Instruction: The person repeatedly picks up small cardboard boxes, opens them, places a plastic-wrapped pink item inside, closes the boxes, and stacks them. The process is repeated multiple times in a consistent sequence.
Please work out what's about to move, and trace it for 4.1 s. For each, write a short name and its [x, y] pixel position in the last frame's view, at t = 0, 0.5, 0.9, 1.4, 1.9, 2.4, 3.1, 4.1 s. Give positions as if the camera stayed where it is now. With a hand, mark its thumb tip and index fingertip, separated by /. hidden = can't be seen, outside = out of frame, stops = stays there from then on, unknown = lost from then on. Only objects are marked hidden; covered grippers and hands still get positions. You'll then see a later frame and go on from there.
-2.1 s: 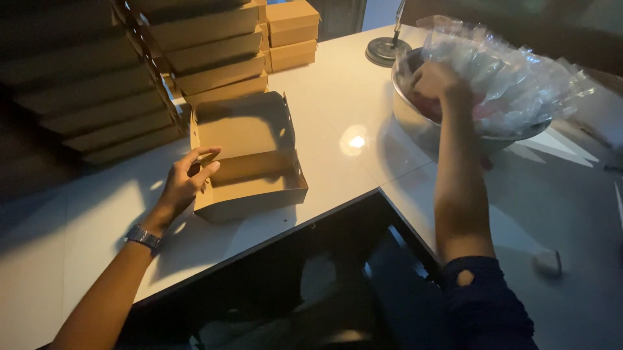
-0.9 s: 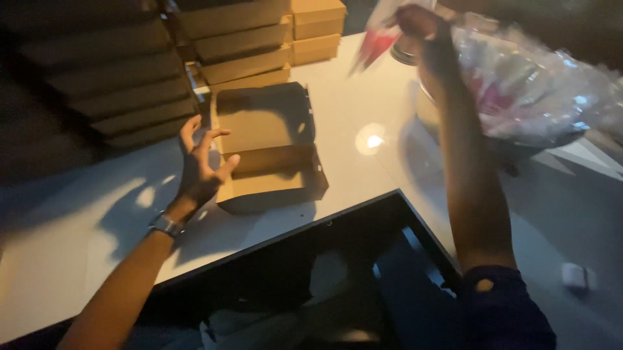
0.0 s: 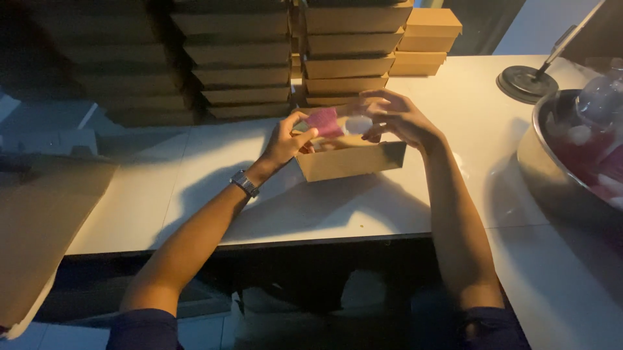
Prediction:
brown cardboard box: [349, 154] [353, 157] [276, 182] [233, 166] [220, 166] stops
plastic-wrapped pink item with spoon: [334, 122] [339, 121] [359, 102] [354, 119] [355, 123] [344, 122] [346, 120] [357, 109]
left hand: [316, 132]/[313, 121] [323, 145]/[315, 121] [259, 212]/[261, 209] [238, 171]/[234, 169] [359, 152]/[323, 123] [329, 121]/[325, 122] [341, 143]/[330, 124] [347, 135]/[345, 114]
right hand: [376, 106]/[361, 96] [361, 108]/[366, 101] [385, 96]/[388, 92] [379, 113]/[382, 111] [379, 121]/[384, 122] [371, 119]/[374, 118] [372, 107]/[385, 76] [372, 94]/[370, 91]

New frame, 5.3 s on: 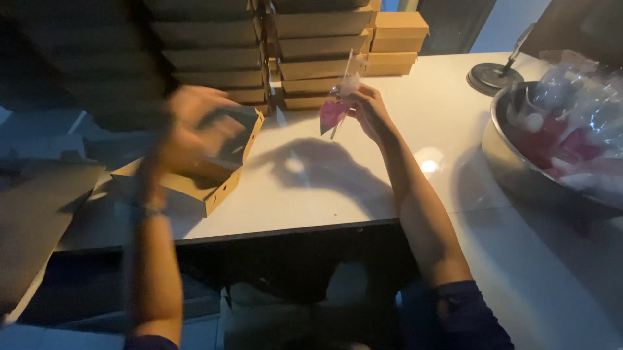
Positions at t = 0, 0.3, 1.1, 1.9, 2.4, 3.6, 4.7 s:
brown cardboard box: [200, 167] [193, 161] [303, 147] [308, 125] [290, 123] [287, 117] [285, 137]
plastic-wrapped pink item with spoon: [338, 103] [336, 105] [315, 113] [295, 155] [285, 152] [285, 152] hidden
left hand: [225, 125]/[227, 111] [152, 153]/[137, 142] [280, 135]/[268, 119] [263, 133]/[263, 132] [247, 125]/[244, 125] [246, 121]/[236, 113] [230, 124]/[245, 119]
right hand: [342, 97]/[338, 85] [341, 100]/[334, 92] [323, 95]/[326, 82] [295, 149]/[295, 145] [315, 103]/[327, 116] [326, 111]/[327, 107] [329, 135]/[317, 111]

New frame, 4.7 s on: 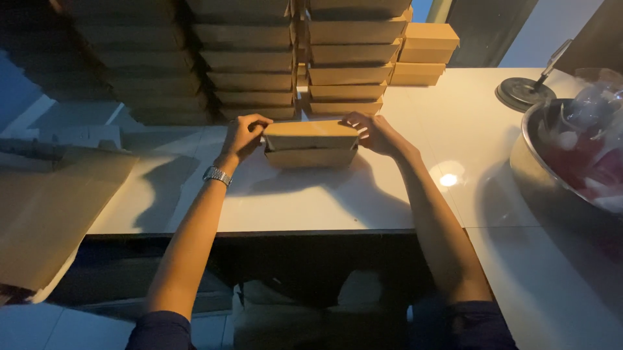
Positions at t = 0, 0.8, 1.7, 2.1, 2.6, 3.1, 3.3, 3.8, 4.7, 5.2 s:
brown cardboard box: [311, 143] [318, 127] [321, 127] [304, 109] [301, 109] [298, 108] [300, 110] [322, 146] [320, 136] [323, 138]
left hand: [258, 126]/[273, 123] [301, 142]/[306, 114] [309, 139]/[310, 113] [290, 146]/[301, 108] [295, 117]/[301, 120] [296, 134]/[321, 135] [296, 126]/[320, 129] [299, 151]/[317, 161] [310, 153]/[309, 146] [311, 156]/[311, 154]
right hand: [354, 143]/[344, 119] [348, 108]/[355, 81] [347, 111]/[353, 88] [325, 130]/[324, 93] [300, 164]/[297, 122] [303, 145]/[304, 123] [305, 147]/[295, 121] [348, 116]/[349, 79] [343, 107]/[335, 114] [348, 111]/[340, 117]

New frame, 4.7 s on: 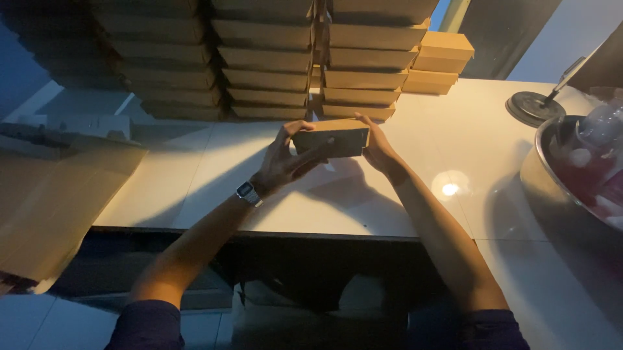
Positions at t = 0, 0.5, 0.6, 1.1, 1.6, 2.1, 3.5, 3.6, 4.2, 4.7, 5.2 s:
brown cardboard box: [331, 139] [334, 141] [332, 139] [327, 135] [329, 137] [308, 109] [311, 128] [307, 117] [319, 117] [337, 135] [328, 135]
left hand: [322, 156]/[321, 149] [322, 160]/[325, 157] [322, 158]/[326, 155] [324, 154]/[329, 143] [325, 153]/[329, 142] [268, 104]/[261, 95] [273, 110]/[282, 110] [261, 111]/[272, 113] [285, 126]/[286, 127] [306, 149]/[295, 136] [285, 118]/[294, 113]
right hand: [356, 111]/[346, 118] [360, 115]/[351, 121] [357, 113]/[348, 119] [357, 105]/[347, 116] [363, 105]/[354, 117] [332, 133]/[357, 87] [323, 145]/[330, 120] [332, 136]/[335, 112] [362, 131]/[352, 89] [383, 141]/[367, 100] [362, 154]/[360, 120]

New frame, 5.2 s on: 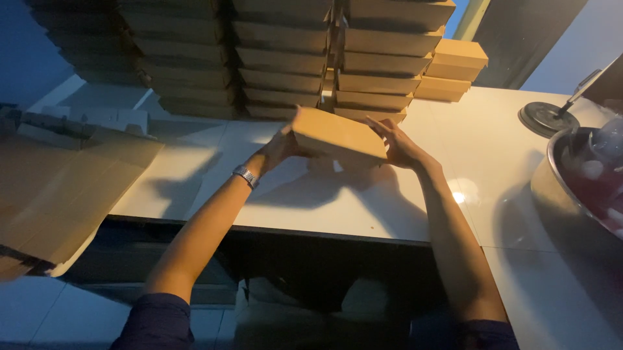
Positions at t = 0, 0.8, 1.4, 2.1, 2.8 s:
brown cardboard box: [339, 137] [333, 138] [338, 143] [341, 119] [365, 66]
left hand: [297, 118]/[305, 114] [310, 118]/[302, 112] [309, 119]/[305, 130] [314, 136]/[316, 124] [322, 132]/[292, 96]
right hand: [371, 157]/[370, 123] [367, 145]/[359, 138] [367, 127]/[366, 143] [364, 146]/[364, 113] [390, 100]/[417, 66]

